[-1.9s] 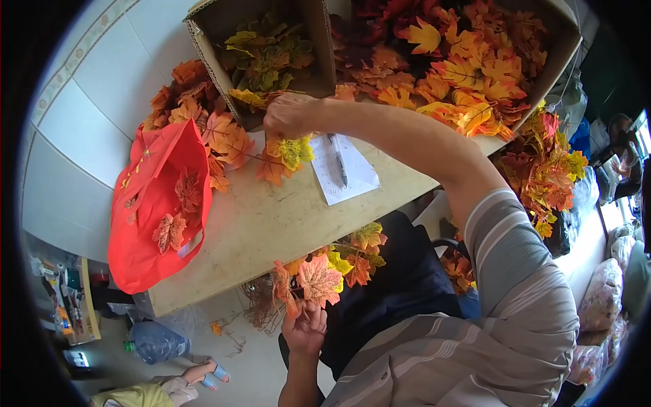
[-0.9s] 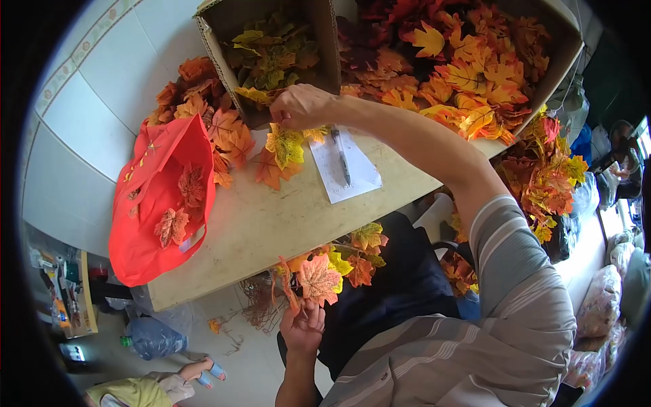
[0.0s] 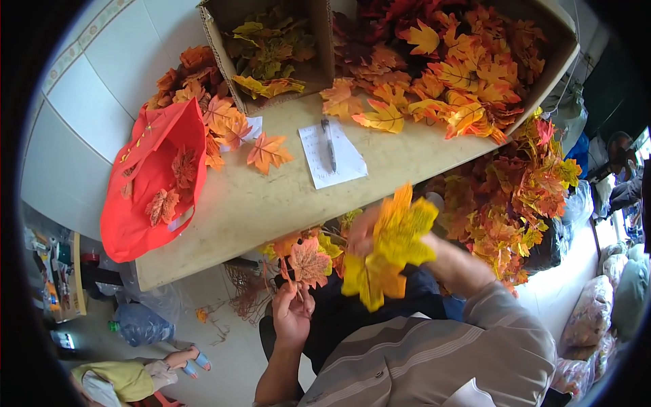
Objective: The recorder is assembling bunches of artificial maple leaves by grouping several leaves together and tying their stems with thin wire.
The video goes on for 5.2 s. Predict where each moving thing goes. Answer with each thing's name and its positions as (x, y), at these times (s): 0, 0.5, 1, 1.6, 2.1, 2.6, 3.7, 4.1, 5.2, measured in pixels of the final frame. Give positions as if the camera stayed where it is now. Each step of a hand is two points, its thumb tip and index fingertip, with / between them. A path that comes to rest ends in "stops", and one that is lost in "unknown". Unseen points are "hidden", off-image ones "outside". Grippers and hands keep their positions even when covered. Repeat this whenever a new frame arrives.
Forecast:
bunch of artificial maple leaves: (308, 256) (332, 255) (334, 254) (338, 257) (339, 256) (348, 250) (357, 243) (353, 245) (349, 255)
yellow-green maple leaf sprig: (389, 249) (376, 293) (376, 295) (378, 291) (380, 286) (353, 296) (351, 294) (351, 298) (375, 296)
left hand: (291, 288)/(297, 286) (318, 287)/(323, 283) (325, 285)/(330, 278) (331, 290)/(333, 284) (335, 289)/(337, 282) (326, 293)/(334, 286) (338, 297)/(334, 285) (325, 285)/(327, 281) (338, 289)/(345, 292)
right hand: (361, 251)/(356, 245) (358, 295)/(358, 289) (354, 293)/(357, 288) (356, 295)/(354, 286) (361, 284)/(358, 277) (351, 297)/(343, 284) (355, 293)/(360, 288) (358, 295)/(357, 289) (361, 293)/(359, 286)

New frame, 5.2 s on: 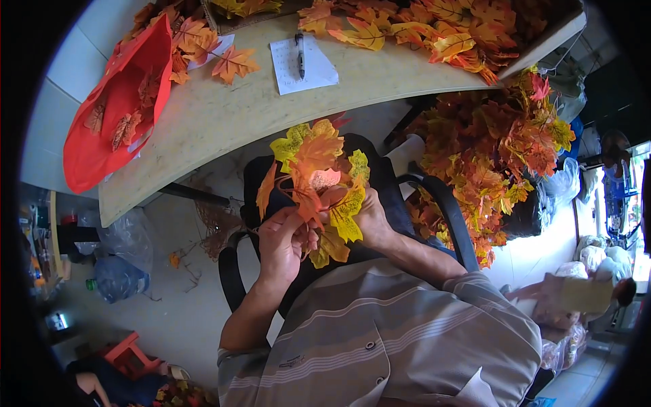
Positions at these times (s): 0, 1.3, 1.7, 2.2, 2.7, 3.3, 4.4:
bunch of artificial maple leaves: (313, 173) (318, 163) (324, 169) (316, 166) (313, 173) (311, 176) (325, 166)
yellow-green maple leaf sprig: (341, 222) (318, 225) (308, 220) (331, 223) (341, 221) (345, 220) (344, 215)
left hand: (300, 212)/(308, 216) (293, 209)/(299, 206) (308, 234)/(302, 218) (293, 211)/(303, 211) (296, 213)/(304, 217) (301, 213)/(308, 216) (313, 215)/(305, 206)
right hand: (325, 217)/(323, 209) (318, 215)/(312, 201) (320, 220)/(320, 212) (324, 218)/(316, 203) (325, 215)/(321, 208) (329, 217)/(326, 207) (327, 212)/(318, 200)

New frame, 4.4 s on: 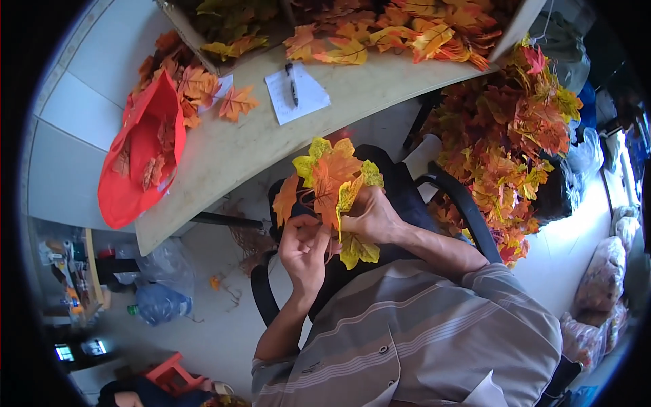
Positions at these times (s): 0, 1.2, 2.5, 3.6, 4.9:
bunch of artificial maple leaves: (331, 181) (343, 186) (338, 190) (330, 181) (341, 190)
yellow-green maple leaf sprig: (353, 224) (373, 251) (370, 252) (354, 224) (347, 247)
left hand: (325, 227)/(318, 220) (339, 236)/(342, 232) (340, 239)/(344, 236) (332, 229)/(334, 223) (327, 228)/(333, 231)
right hand: (337, 223)/(328, 213) (354, 218)/(348, 221) (349, 228)/(346, 227) (350, 226)/(353, 223) (346, 234)/(343, 221)

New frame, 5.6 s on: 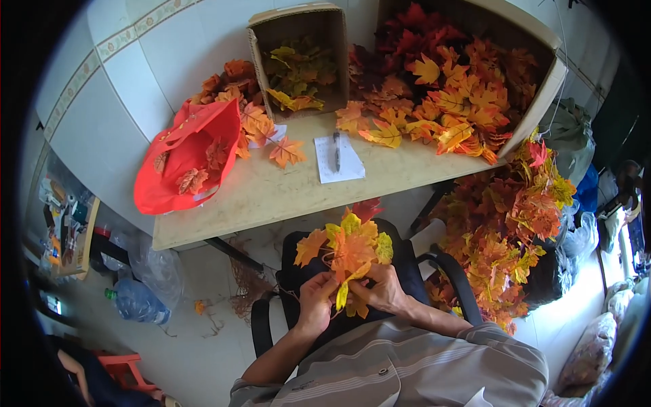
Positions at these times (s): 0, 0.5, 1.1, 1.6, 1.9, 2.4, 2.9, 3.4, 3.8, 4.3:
bunch of artificial maple leaves: (349, 247) (352, 248) (365, 241) (366, 239) (367, 242) (364, 245) (360, 241) (367, 238) (357, 243) (360, 241)
yellow-green maple leaf sprig: (349, 290) (349, 293) (373, 275) (367, 272) (369, 281) (364, 284) (362, 269) (360, 262) (357, 264) (350, 263)
left hand: (334, 276)/(340, 278) (335, 277)/(341, 278) (349, 292)/(353, 291) (347, 289)/(344, 284) (346, 292)/(346, 290) (346, 294)/(347, 293) (342, 285)/(338, 278) (338, 269)/(337, 264) (337, 264)/(334, 262) (335, 265)/(331, 263)
right hand: (353, 283)/(350, 273) (353, 282)/(352, 274) (364, 272)/(360, 256) (365, 269)/(361, 253) (366, 268)/(364, 254) (362, 271)/(360, 258) (359, 264)/(357, 250) (360, 254)/(360, 251) (359, 191)/(372, 193) (352, 168)/(364, 171)

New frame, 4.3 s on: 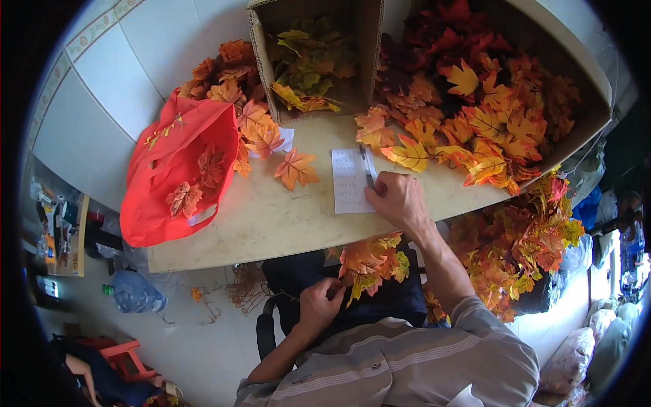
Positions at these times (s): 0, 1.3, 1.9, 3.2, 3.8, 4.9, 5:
bunch of artificial maple leaves: (370, 265) (362, 265) (362, 267) (353, 253) (359, 258) stops
yellow-green maple leaf sprig: (358, 287) (348, 276) (350, 277) hidden hidden hidden hidden
yellow-green maple leaf sprig: hidden hidden (314, 96) (366, 316) (364, 310) stops
stack of yellow-green maple leaves: (303, 101) (310, 86) (291, 81) (308, 145) stops
left hand: (343, 287)/(338, 285) (334, 273)/(329, 272) (333, 273)/(334, 275) (324, 270)/(330, 270) (338, 278)/(343, 277) stops
right hand: (371, 191)/(383, 195) (307, 111)/(306, 106) (323, 77)/(323, 73) (367, 306)/(363, 301) (358, 292)/(357, 286) stops

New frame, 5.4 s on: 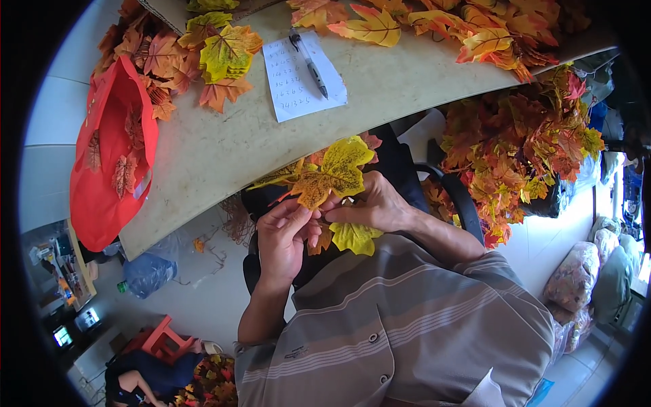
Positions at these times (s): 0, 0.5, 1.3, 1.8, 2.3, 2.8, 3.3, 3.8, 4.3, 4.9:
bunch of artificial maple leaves: (325, 175) (327, 175) (328, 174) (328, 175) (347, 150) (338, 156) (303, 173) (302, 176) (315, 183) (323, 205)
yellow-green maple leaf sprig: (348, 237) (347, 235) (344, 241) (351, 234) (351, 226) (367, 229) (343, 196) (363, 239) (351, 247) (360, 267)
left hand: (303, 206)/(312, 203) (305, 206)/(314, 204) (310, 205)/(317, 206) (312, 206)/(321, 206) (306, 189)/(312, 191) (310, 194)/(322, 192) (273, 196)/(279, 191) (288, 201)/(293, 195) (304, 219)/(310, 208) (316, 242)/(321, 231)
right hand: (331, 217)/(327, 208) (333, 215)/(325, 206) (334, 219)/(328, 211) (333, 219)/(326, 205) (330, 208)/(331, 201) (333, 205)/(333, 202) (357, 209)/(358, 205) (357, 210)/(351, 212) (342, 224)/(338, 219) (348, 245)/(341, 244)

